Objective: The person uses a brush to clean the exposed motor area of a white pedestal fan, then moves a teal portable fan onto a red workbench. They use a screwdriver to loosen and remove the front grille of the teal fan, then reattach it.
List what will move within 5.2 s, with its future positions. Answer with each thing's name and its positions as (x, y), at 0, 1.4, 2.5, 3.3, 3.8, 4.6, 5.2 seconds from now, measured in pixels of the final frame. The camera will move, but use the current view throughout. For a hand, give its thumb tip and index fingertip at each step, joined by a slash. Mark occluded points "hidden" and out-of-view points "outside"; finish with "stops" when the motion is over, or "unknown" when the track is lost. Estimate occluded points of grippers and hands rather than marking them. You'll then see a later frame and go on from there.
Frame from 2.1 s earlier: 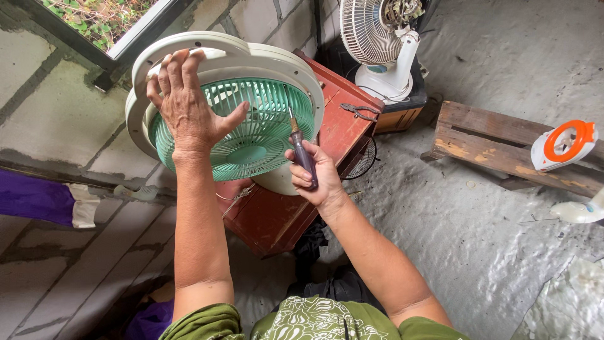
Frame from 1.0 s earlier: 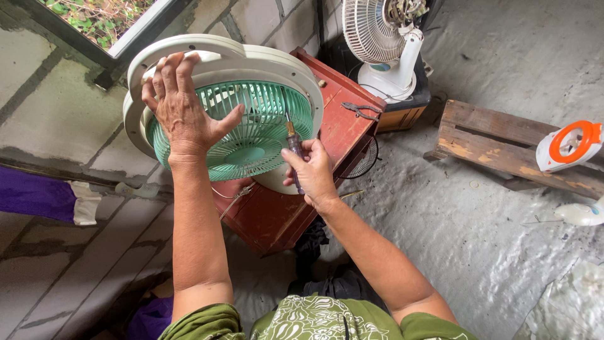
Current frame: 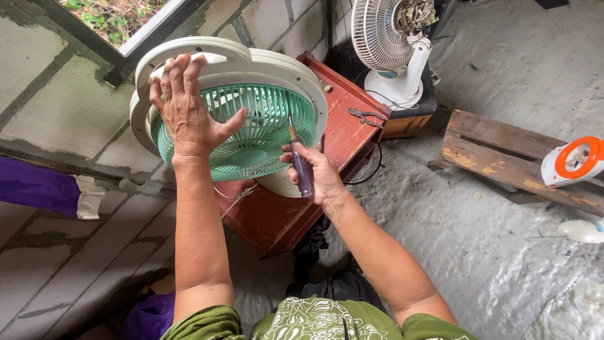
white fan with teal grille: (240, 117) (244, 123) (252, 126) (250, 118) (248, 114) stops
purple-handled screwdriver: (296, 145) (322, 100) (329, 127) (315, 134) (312, 129) (306, 131) (299, 135)
left hand: (243, 109)/(202, 58) (238, 149)/(182, 124) (248, 148)/(203, 107) (262, 133)/(220, 89) (258, 134)/(219, 90) stops
right hand: (302, 143)/(288, 148) (295, 127)/(315, 106) (312, 144)/(327, 129) (312, 148)/(319, 133) (310, 141)/(315, 127) (303, 144)/(309, 133) (292, 145)/(297, 134)

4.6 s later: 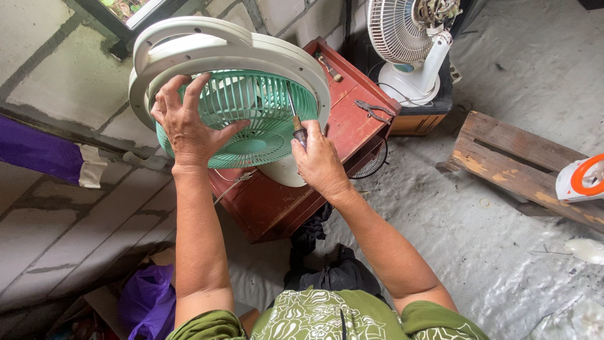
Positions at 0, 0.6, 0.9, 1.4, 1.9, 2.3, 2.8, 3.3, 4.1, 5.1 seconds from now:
purple-handled screwdriver: (298, 127) (291, 130) (291, 132) (288, 135) (294, 136) (293, 133) (292, 141) (292, 143) (295, 131) (296, 133)
left hand: (249, 123)/(207, 76) (247, 124)/(204, 78) (243, 106)/(205, 79) (255, 82)/(211, 38) (252, 87)/(214, 41) stops
right hand: (293, 140)/(302, 129) (283, 141)/(291, 129) (282, 142)/(294, 129) (277, 146)/(292, 133) (289, 138)/(296, 132) (289, 146)/(299, 131) (297, 143)/(292, 139) (304, 141)/(276, 149) (288, 146)/(299, 148) (296, 151)/(303, 132)

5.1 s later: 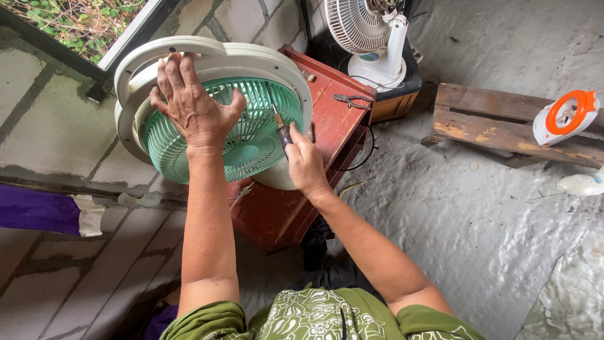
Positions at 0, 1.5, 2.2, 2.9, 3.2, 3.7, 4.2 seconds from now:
left hand: (233, 93)/(188, 56) (234, 94)/(192, 55) (240, 96)/(202, 55) stops
right hand: (286, 145)/(289, 127) (280, 142)/(277, 131) (297, 140)/(288, 138) (298, 138)/(285, 144) (290, 146)/(301, 134) (293, 150)/(292, 131) (298, 146)/(303, 129)

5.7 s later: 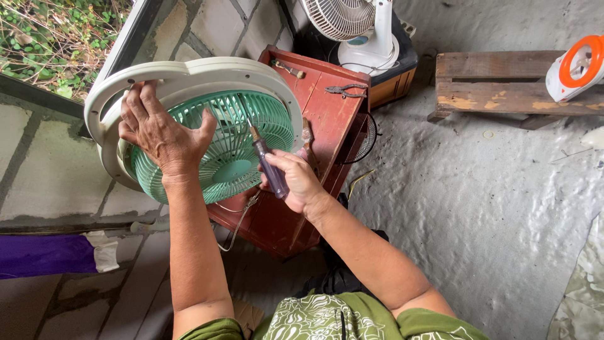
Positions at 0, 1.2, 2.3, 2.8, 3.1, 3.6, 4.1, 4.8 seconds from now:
white fan with teal grille: (206, 131) (211, 139) (213, 154) (212, 151) (207, 149) (197, 140) (197, 129) (199, 128)
purple-handled screwdriver: (261, 147) (289, 117) (315, 119) (310, 116) (293, 110) (258, 69) (253, 55) (280, 76)
left hand: (202, 116)/(152, 82) (218, 128)/(156, 103) (214, 182)/(157, 158) (205, 181)/(156, 153) (224, 181)/(165, 138) (225, 163)/(174, 121) (216, 157)/(171, 113) (211, 153)/(168, 114)
right hand: (270, 152)/(262, 156) (265, 150)/(291, 121) (287, 148)/(307, 135) (285, 154)/(303, 126) (277, 152)/(290, 120) (260, 98)/(263, 75) (251, 87)/(258, 69) (274, 100)/(279, 86)

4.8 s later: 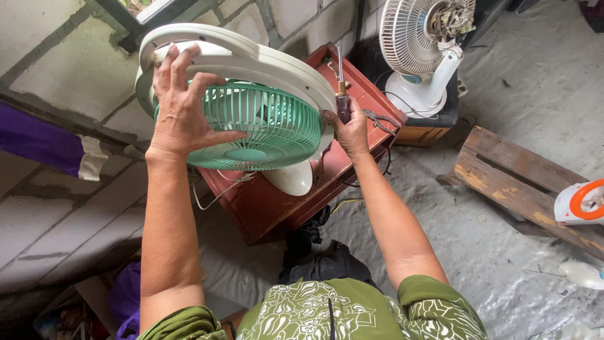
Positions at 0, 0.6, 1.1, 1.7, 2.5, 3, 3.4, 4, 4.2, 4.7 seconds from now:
white fan with teal grille: (243, 106) (235, 93) (234, 89) (239, 106) (245, 90) (246, 88) (247, 87) (247, 95) (249, 95) (247, 100)
purple-handled screwdriver: (342, 90) (326, 46) (341, 66) (308, 125) (303, 108) (298, 106) (295, 108) (293, 111) (294, 112) (298, 123)
left hand: (244, 137)/(221, 83) (249, 110)/(213, 68) (251, 110)/(211, 67) (248, 125)/(215, 82) (272, 90)/(244, 43) (262, 56)/(251, 31) (261, 59)/(253, 30) (260, 67)/(255, 35) (258, 68)/(260, 34) (269, 120)/(264, 67)
right hand: (325, 111)/(335, 96) (316, 71)/(322, 60) (330, 95)/(343, 78) (310, 142)/(320, 122) (306, 125)/(311, 108) (295, 130)/(306, 110) (295, 123)/(299, 116) (290, 133)/(300, 117) (291, 125)/(297, 118) (302, 130)/(298, 124)

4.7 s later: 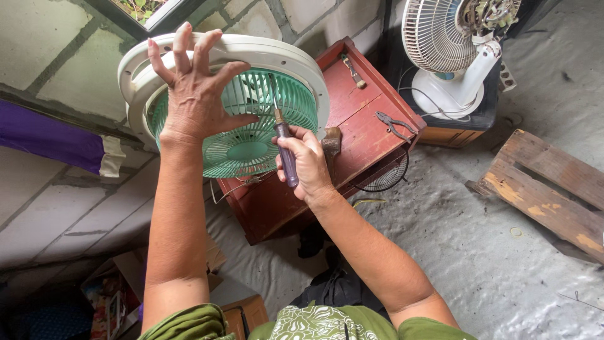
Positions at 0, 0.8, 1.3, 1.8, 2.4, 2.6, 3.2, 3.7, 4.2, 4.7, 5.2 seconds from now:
white fan with teal grille: (228, 108) (232, 113) (233, 115) (235, 115) (234, 115) (234, 115) (233, 115) (231, 115) (231, 119) stops
left hand: (253, 127)/(243, 74) (255, 128)/(241, 90) (257, 131)/(240, 93) (258, 130)/(240, 94) (255, 131)/(237, 95) (255, 130)/(238, 96) (258, 132)/(238, 96) (256, 130)/(236, 95) (256, 133)/(237, 98) stops
right hand: (284, 138)/(284, 131) (300, 139)/(277, 143) (300, 144)/(287, 151) (284, 144)/(287, 135) (295, 146)/(278, 148) (295, 148)/(275, 152) (292, 148)/(274, 152) (290, 146)/(281, 153) (278, 145)/(281, 149) (290, 145)/(276, 147) (280, 143)/(288, 144)

